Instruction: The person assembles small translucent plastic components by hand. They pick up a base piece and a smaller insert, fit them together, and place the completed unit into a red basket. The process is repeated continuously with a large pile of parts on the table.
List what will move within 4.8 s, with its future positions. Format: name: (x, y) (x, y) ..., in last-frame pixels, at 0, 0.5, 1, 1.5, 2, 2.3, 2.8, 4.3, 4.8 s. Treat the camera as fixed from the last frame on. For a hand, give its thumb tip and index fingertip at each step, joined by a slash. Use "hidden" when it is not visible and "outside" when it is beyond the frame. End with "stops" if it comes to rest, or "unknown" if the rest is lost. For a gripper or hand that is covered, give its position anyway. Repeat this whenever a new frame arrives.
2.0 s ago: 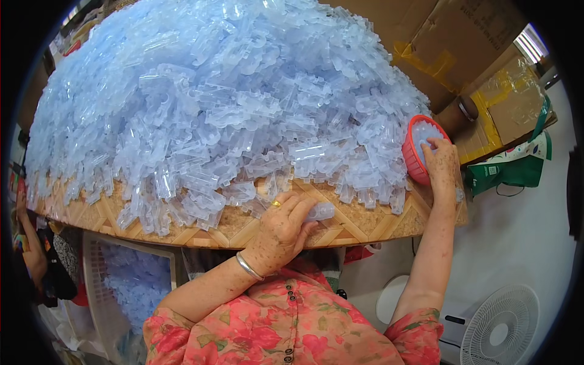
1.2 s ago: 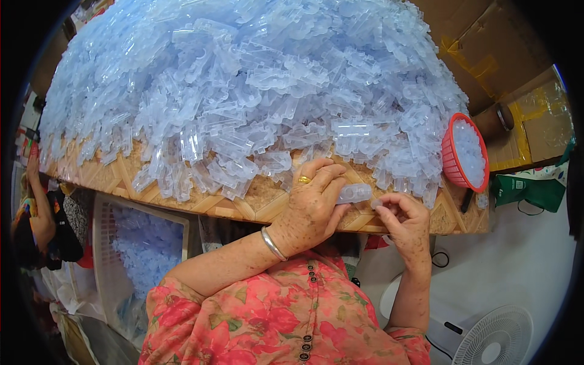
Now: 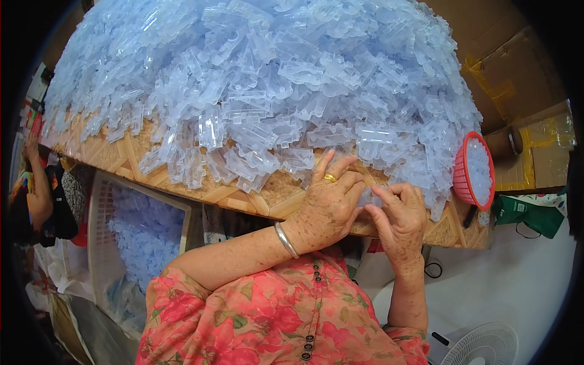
translucent plastic housing: (368, 197) (371, 199) (370, 197) (372, 200) (364, 204) (364, 209) (369, 206) hidden hidden
left hand: (356, 208)/(365, 186) (355, 208)/(367, 186) (355, 204)/(368, 183) (362, 212)/(368, 187) (373, 202)/(372, 200) (370, 206)/(372, 203) (363, 204)/(378, 192) (336, 215)/(346, 178) (347, 199)/(355, 179)
right hand: (367, 210)/(375, 187) (362, 209)/(369, 186) (364, 204)/(369, 182) (375, 208)/(384, 196) (373, 200)/(369, 203) (371, 202)/(369, 206) (380, 192)/(371, 196) (359, 217)/(364, 212) (356, 218)/(359, 211)

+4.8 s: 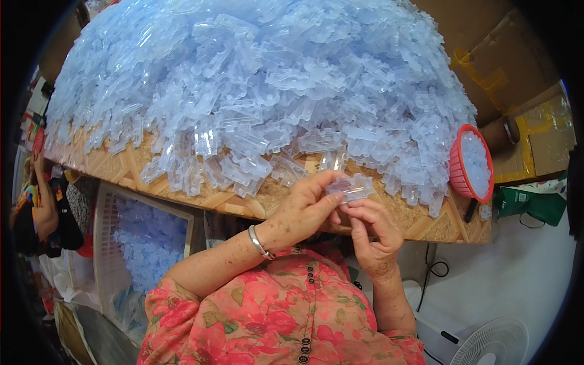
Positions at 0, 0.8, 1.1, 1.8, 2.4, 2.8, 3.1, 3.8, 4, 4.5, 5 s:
translucent plastic base shell: (349, 188) (340, 177) (347, 187) (338, 178) (345, 186) (336, 191) (335, 191) (348, 194) (347, 196) (354, 199) (356, 199)
translucent plastic cover shell: hidden (423, 187) (380, 193) (356, 179) (386, 192) (366, 189) (356, 192) (352, 194) (352, 196) (355, 198) (356, 197)
left hand: (341, 198)/(349, 179) (331, 168)/(348, 161) (337, 174)/(352, 170) (344, 192)/(346, 162) (342, 187)/(348, 167) (351, 200)/(347, 162) (347, 201)/(351, 176) (340, 183)/(354, 173) (339, 182)/(355, 174) (345, 191)/(362, 178) (350, 195)/(360, 170)
right hand: (351, 217)/(353, 210) (410, 182)/(419, 170) (390, 187)/(382, 177) (341, 205)/(368, 160) (408, 203)/(390, 164) (367, 193)/(361, 195) (343, 217)/(368, 168) (340, 217)/(367, 171) (336, 217)/(365, 170) (340, 221)/(370, 174) (337, 220)/(374, 173)

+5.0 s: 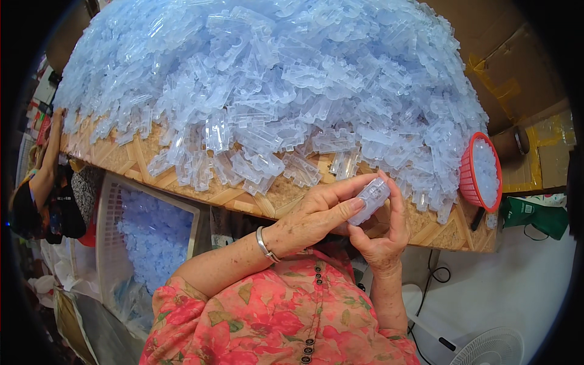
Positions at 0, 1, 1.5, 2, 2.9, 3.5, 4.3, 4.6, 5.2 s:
left hand: (363, 199)/(374, 173) (361, 202)/(376, 179) (363, 203)/(378, 181) (363, 205)/(379, 179) (356, 218)/(374, 191) (352, 209)/(366, 185) stops
right hand: (347, 222)/(388, 177) (351, 218)/(391, 179) (352, 218)/(395, 178) (352, 213)/(400, 181) (365, 220)/(383, 195) (425, 192)/(442, 175) (476, 164)/(481, 168) (488, 165)/(491, 166) (483, 169)/(484, 169)

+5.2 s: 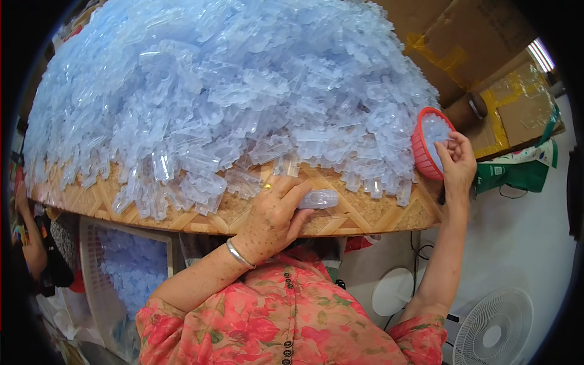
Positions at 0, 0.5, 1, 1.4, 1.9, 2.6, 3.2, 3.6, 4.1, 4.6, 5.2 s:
translucent plastic base shell: (318, 199) (318, 199) (317, 199) (317, 200) (318, 200) (319, 201) (319, 200) (329, 214) (326, 208) hidden hidden
translucent plastic cover shell: (319, 198) (319, 198) (318, 198) (318, 199) (319, 199) (319, 200) (319, 199) (330, 213) (327, 208) hidden hidden
small translucent plastic button: (450, 151) (359, 196) (355, 199) (352, 206) (342, 208) hidden hidden hidden hidden hidden hidden
translucent plastic base shell: (243, 182) (243, 182) (243, 182) (243, 182) (243, 182) (243, 182) (243, 182) (243, 182) (243, 182) (243, 182) (276, 198)
left hand: (307, 212)/(312, 185) (306, 211)/(309, 184) (305, 211)/(310, 184) (305, 212)/(309, 184) (308, 213)/(309, 187) (309, 215)/(312, 190) (317, 205)/(317, 184) (322, 202)/(329, 197) (318, 199)/(324, 190) (136, 280)/(123, 261) (239, 249)/(238, 217)
right hand: (437, 142)/(440, 141) (355, 204)/(358, 187) (354, 205)/(360, 198) (356, 211)/(365, 215) (339, 216)/(345, 200) (316, 209)/(322, 196) (329, 198)/(333, 195) (328, 200)/(328, 203) (327, 196)/(325, 194) (307, 214)/(308, 197) (287, 215)/(289, 206)

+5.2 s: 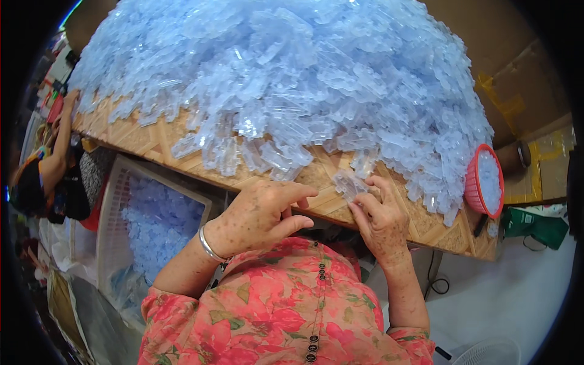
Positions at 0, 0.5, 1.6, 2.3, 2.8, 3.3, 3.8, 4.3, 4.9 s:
translucent plastic base shell: (350, 186) (381, 199) (388, 182) (387, 191) (379, 183) (379, 187) (386, 190) (385, 190) (387, 194)
translucent plastic cover shell: hidden hidden hidden (433, 205) (400, 208) (394, 192) (388, 190) (386, 190) (388, 195)
left hand: (306, 223)/(314, 192) (356, 223)/(373, 184) (381, 200)/(381, 171) (371, 208)/(375, 192) (371, 202)/(364, 186) (376, 196)/(381, 173) (376, 184)/(385, 173) (373, 188)/(383, 172) (376, 194)/(386, 176)
right hand: (352, 205)/(358, 197) (367, 221)/(378, 209) (460, 176)/(466, 164) (429, 220)/(429, 212) (396, 227)/(404, 195) (380, 213)/(410, 174) (374, 211)/(404, 173) (365, 211)/(401, 169) (366, 211)/(403, 173)

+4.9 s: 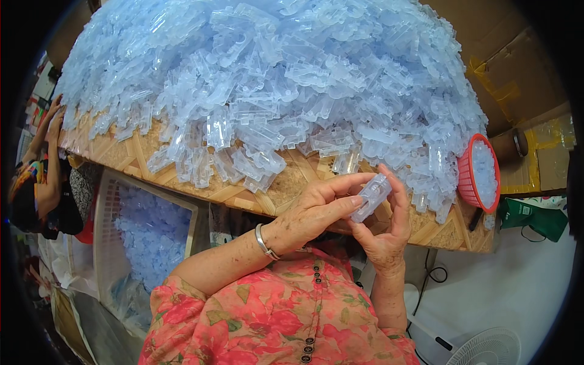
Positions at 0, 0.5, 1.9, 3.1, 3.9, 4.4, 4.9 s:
left hand: (357, 198)/(370, 176) (359, 203)/(373, 176) (361, 197)/(373, 178) (358, 210)/(370, 186) stops
right hand: (349, 215)/(387, 173) (348, 217)/(388, 175) (349, 214)/(387, 174) (371, 214)/(383, 194) (480, 177)/(484, 181) (489, 175)/(491, 177) (399, 214)/(399, 203)

